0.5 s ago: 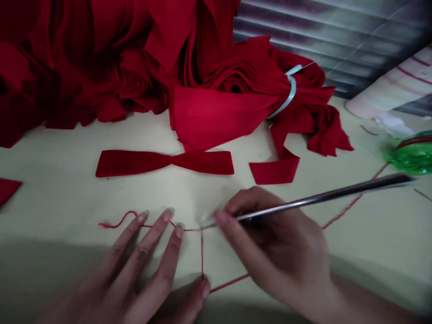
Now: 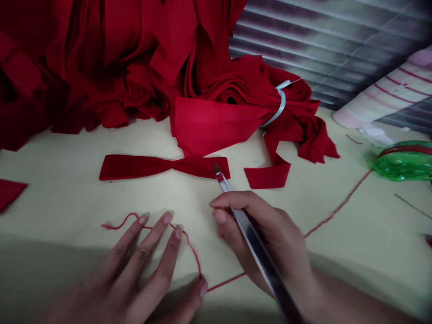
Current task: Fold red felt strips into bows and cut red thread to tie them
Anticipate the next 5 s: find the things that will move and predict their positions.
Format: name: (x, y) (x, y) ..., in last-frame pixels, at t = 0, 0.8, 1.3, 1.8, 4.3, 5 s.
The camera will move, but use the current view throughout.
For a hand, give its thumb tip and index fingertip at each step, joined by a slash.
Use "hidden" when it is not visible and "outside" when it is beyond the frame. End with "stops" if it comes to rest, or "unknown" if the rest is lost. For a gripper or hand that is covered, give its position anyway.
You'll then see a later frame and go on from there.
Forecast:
slim metal craft knife: (250, 236) (236, 155) stops
long red thread: (322, 222) (325, 223) (324, 230) (327, 229) (317, 240) (330, 225)
right hand: (217, 222)/(214, 210) (197, 260)/(201, 245) (210, 256)/(199, 263) (206, 277)/(194, 261) (204, 323)/outside (217, 271)/(206, 240)

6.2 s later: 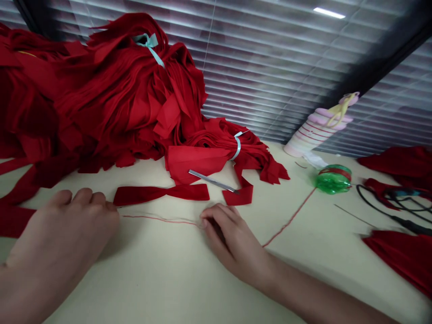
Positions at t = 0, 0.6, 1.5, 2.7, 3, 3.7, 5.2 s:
long red thread: (287, 223) (285, 226) (297, 210) (308, 225) stops
red felt bow with tails: hidden hidden hidden (362, 223) (386, 188) (211, 284) (196, 260)
left hand: (97, 215)/(105, 222) (165, 302)/(196, 264) (170, 282)/(196, 263) (169, 296)/(196, 263) (167, 280)/(196, 263) (195, 282)/(200, 278) (179, 270)/(177, 279)
right hand: (209, 223)/(203, 222) (227, 191)/(224, 200) (297, 202)/(297, 204) (360, 221)/(362, 221) (382, 197)/(371, 194) outside/(247, 314) (198, 269)/(206, 279)

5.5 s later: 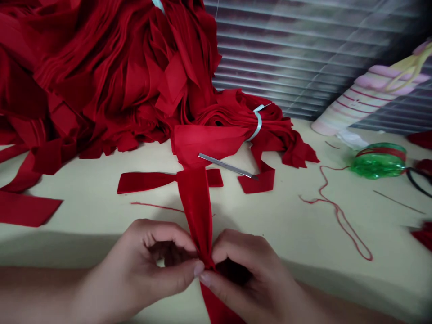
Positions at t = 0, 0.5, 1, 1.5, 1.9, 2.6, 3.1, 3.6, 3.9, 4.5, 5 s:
red felt bow with tails: (207, 263) (208, 261) (203, 263) (204, 271) (205, 249) (207, 264) (216, 261) (220, 287) (206, 282) (224, 251) (207, 261)
left hand: (199, 262)/(198, 266) (204, 261)/(198, 265) (199, 261)/(198, 265) (198, 260)/(205, 263) (197, 252)/(193, 260) (192, 267)/(192, 275) (186, 254)/(182, 262) unknown
right hand: (206, 271)/(212, 277) (206, 270)/(204, 277) (206, 273)/(206, 272) (215, 271)/(213, 285) (218, 246)/(210, 241) (216, 262)/(221, 259) (226, 265)/(228, 250) (236, 285)/(229, 287) (220, 296)/(220, 266) (222, 256)/(223, 259) (202, 299)/(209, 248)

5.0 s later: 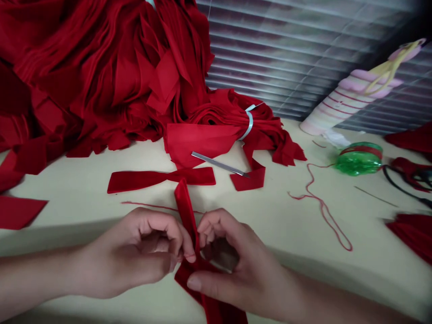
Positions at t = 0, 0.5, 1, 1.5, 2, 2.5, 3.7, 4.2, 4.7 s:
thin red thread strand: (187, 254) (181, 263) (190, 259) (198, 254) (192, 266) (182, 257) hidden hidden (199, 248)
red felt bow with tails: (196, 258) (208, 242) (229, 257) (236, 247) (254, 241) (248, 239) (222, 260) (223, 264) (256, 243)
left hand: (178, 261)/(172, 268) (162, 280)/(161, 281) (182, 242)/(175, 256) (175, 253)/(169, 255) (158, 267)/(159, 262) (142, 276)/(145, 274) (165, 253)/(163, 259) (163, 255)/(162, 252) (170, 251)/(164, 251)
right hand: (191, 295)/(199, 245) (208, 246)/(202, 218) (231, 259)/(221, 267) (220, 230)/(224, 233) (233, 239)/(244, 232) (237, 197)/(235, 215) (199, 279)/(209, 264) (204, 272)/(216, 282) (235, 235)/(241, 243)

